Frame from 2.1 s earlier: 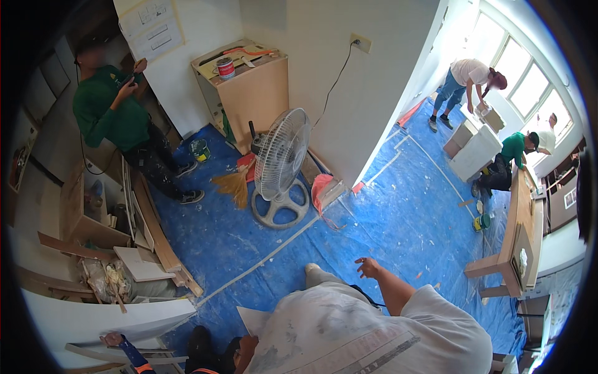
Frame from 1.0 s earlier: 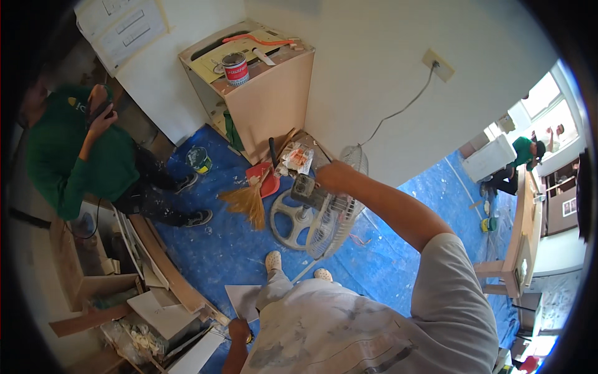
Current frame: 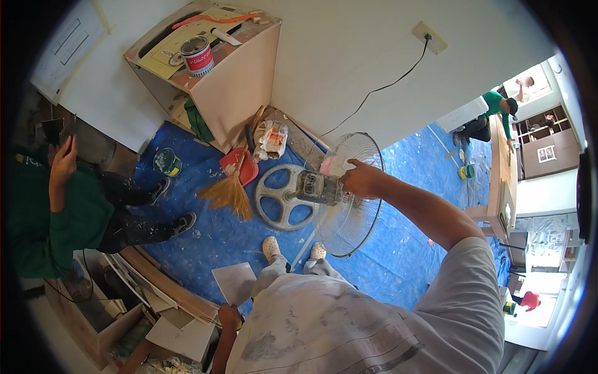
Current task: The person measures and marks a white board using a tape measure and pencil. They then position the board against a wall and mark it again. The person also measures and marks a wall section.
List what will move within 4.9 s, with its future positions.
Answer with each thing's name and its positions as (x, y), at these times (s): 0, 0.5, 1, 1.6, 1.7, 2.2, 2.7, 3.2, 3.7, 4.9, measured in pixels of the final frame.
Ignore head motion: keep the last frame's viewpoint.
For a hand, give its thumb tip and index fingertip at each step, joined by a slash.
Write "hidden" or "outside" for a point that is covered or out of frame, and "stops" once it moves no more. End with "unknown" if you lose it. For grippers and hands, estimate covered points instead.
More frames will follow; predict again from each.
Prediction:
grey standing fan: (322, 190) (355, 199) (392, 220) (419, 234) stops
small white board: (235, 282) (241, 292) (250, 284) (255, 287) (256, 289) (253, 286) (268, 250) (322, 210) (334, 187) (301, 346)
left hand: (235, 304)/(230, 309) (242, 311)/(238, 315) (249, 306)/(242, 309) (256, 309)/(248, 312) (258, 310)/(250, 313) (254, 308)/(246, 310) (255, 268)/(247, 269) (300, 211)/(293, 209) (293, 174)/(283, 177) (237, 140)/(233, 141)
right hand: (355, 189)/(351, 192) (403, 201)/(393, 207) (432, 229)/(426, 233) (452, 241)/(448, 243) (451, 242)/(446, 245) (445, 242)/(442, 244) (447, 244)/(444, 246) (349, 221)/(346, 208) (343, 198)/(343, 201) (303, 365)/(295, 368)

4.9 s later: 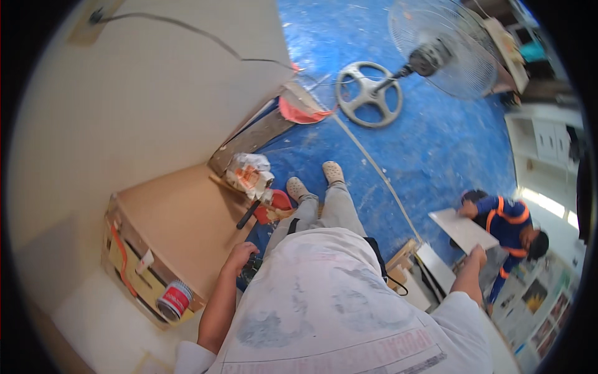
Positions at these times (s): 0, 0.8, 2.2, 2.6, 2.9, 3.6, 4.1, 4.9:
red dustpan with black handle: (272, 205) (269, 206) (265, 247) (266, 247) (267, 242) (263, 239) stops
straw broom: (273, 213) (273, 213) (300, 254) (292, 265) (287, 264) (277, 262) stops
white and orange paper sack: (249, 174) (249, 174) (249, 174) (249, 174) (249, 174) (251, 175) (246, 186) (327, 164)
left hand: (256, 250)/(257, 253) (252, 218)/(242, 226) (270, 258)/(263, 257) (267, 272)/(260, 270) (274, 265)/(269, 268) (328, 284)/(337, 282) (329, 284)/(336, 282) (308, 295)/(311, 294)
right hand: (478, 243)/(476, 248) (445, 170)/(442, 166) (367, 112)/(365, 114) (372, 148)/(370, 146) (335, 171)/(336, 169) (268, 176)/(278, 175) (252, 184)/(261, 181) (346, 160)/(352, 162)

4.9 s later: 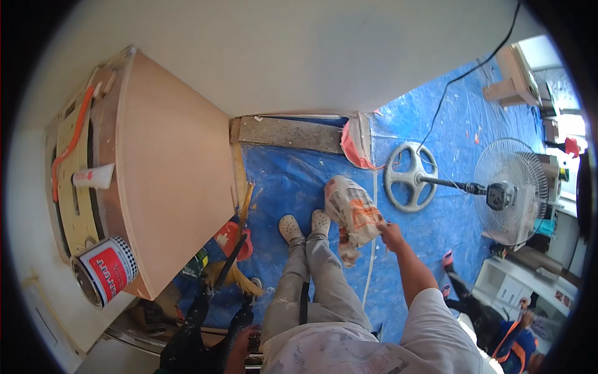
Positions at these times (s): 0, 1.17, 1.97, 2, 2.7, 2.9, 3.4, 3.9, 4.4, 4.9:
white and orange paper sack: (354, 214) (381, 224) stops
tape measure: hidden (313, 196) (347, 55) (352, 55) (392, 53) (415, 83) (415, 87) (413, 93) stops
yellow pencil: hidden (335, 184) (371, 168) (368, 165) (375, 128) (378, 136) (358, 163) stops
left hand: (254, 329)/(257, 330) (314, 213)/(335, 160) outside outside (419, 40)/(417, 41) (423, 50)/(419, 50) (426, 56)/(422, 55) (432, 66)/(427, 63) (434, 68)/(430, 65) (436, 70)/(431, 67)
right hand: (377, 223)/(381, 230) (316, 186)/(312, 187) (387, 160)/(387, 158) (384, 156)/(385, 154) (385, 120)/(390, 116) (389, 130)/(393, 126) (364, 156)/(366, 151) stops

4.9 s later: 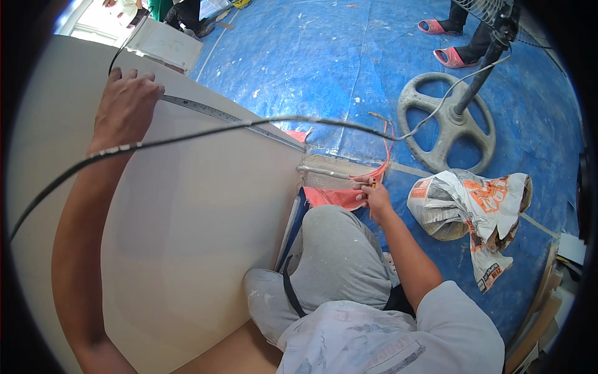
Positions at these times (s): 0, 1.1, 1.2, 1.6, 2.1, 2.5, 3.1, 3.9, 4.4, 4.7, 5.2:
tape measure: (219, 114) (199, 96) (198, 96) (196, 97) (196, 97) (197, 97) (197, 97) (171, 189) (144, 279) (155, 284) (154, 285)
yellow pencil: (372, 196) (260, 104) (249, 104) (259, 101) (258, 101) (259, 100) (258, 101) (294, 134) (239, 161) (240, 152) (238, 150)
left hand: (148, 92)/(151, 98) (163, 73)/(164, 85) (163, 74)/(163, 84) (161, 75)/(162, 85) (162, 73)/(164, 83) (163, 73)/(162, 83) (164, 73)/(163, 84) (101, 203)/(102, 206) (105, 288)/(108, 291) (123, 290)/(127, 295) (121, 288)/(125, 291)
right hand: (363, 189)/(356, 179) (248, 103)/(248, 103) (238, 103)/(241, 102) (231, 102)/(233, 101) (231, 103)/(232, 102) (230, 102)/(232, 101) (230, 103)/(231, 103) (290, 118)/(283, 132) (225, 160)/(212, 141) (226, 155)/(215, 140) (222, 156)/(213, 138)

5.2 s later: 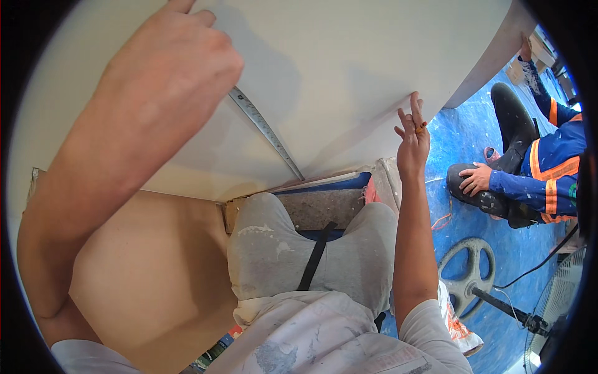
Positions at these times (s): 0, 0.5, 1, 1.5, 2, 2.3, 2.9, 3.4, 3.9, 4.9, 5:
tape measure: (259, 123) (270, 137) (276, 134) (269, 132) (252, 129) (255, 131) stops
yellow pencil: (420, 128) (422, 129) (352, 161) (315, 154) (298, 155) (296, 153) (297, 155) (295, 156) (292, 158) (291, 161) (297, 164)
left hand: (198, 66)/(196, 75) (215, 89)/(210, 99) (223, 84)/(216, 95) (222, 79)/(215, 90) (206, 82)/(200, 96) (211, 85)/(204, 98) (210, 116)/(185, 121) (224, 93)/(204, 99) (219, 85)/(205, 94) (215, 85)/(207, 96) (214, 85)/(206, 96)
right hand: (410, 114)/(416, 94) (411, 114)/(417, 96) (351, 142)/(330, 145) (295, 144)/(295, 142) (280, 142)/(282, 141) (279, 143)/(280, 140) (280, 142)/(282, 141) (279, 143)/(281, 141) (278, 144)/(281, 141) (276, 146)/(279, 142) (286, 142)/(289, 139)

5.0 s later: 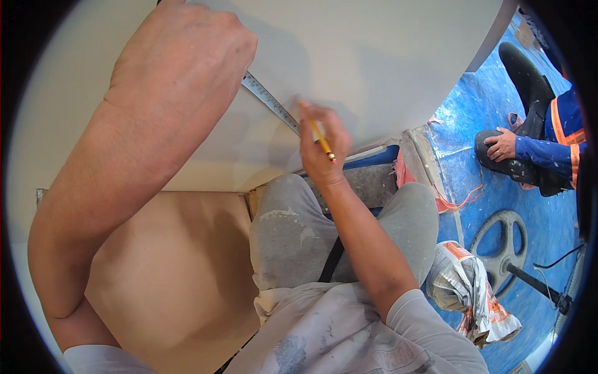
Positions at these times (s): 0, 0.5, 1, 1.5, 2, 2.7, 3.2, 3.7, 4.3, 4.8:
tape measure: (266, 98) (178, 139) (144, 184) (122, 224) (126, 242) (140, 254) (133, 247) (136, 247) (142, 223) (147, 200)
yellow pencil: (320, 137) (370, 150) (322, 173) hidden hidden hidden hidden hidden hidden hidden
left hand: (208, 49)/(202, 64) (102, 120)/(94, 126) (57, 197)/(54, 203) (59, 256)/(58, 265) (57, 279)/(57, 279) (67, 306)/(62, 297) (71, 290)/(67, 280) (77, 287)/(76, 279) (99, 234)/(101, 239) (107, 212)/(111, 214)
right hand: (304, 114)/(307, 110) (356, 132)/(352, 139) (327, 176)/(320, 172) (300, 191)/(301, 186) (303, 193)/(304, 182) (287, 194)/(294, 184) (290, 193)/(296, 185) (299, 188)/(293, 174) (312, 190)/(311, 188) (314, 195)/(312, 192)

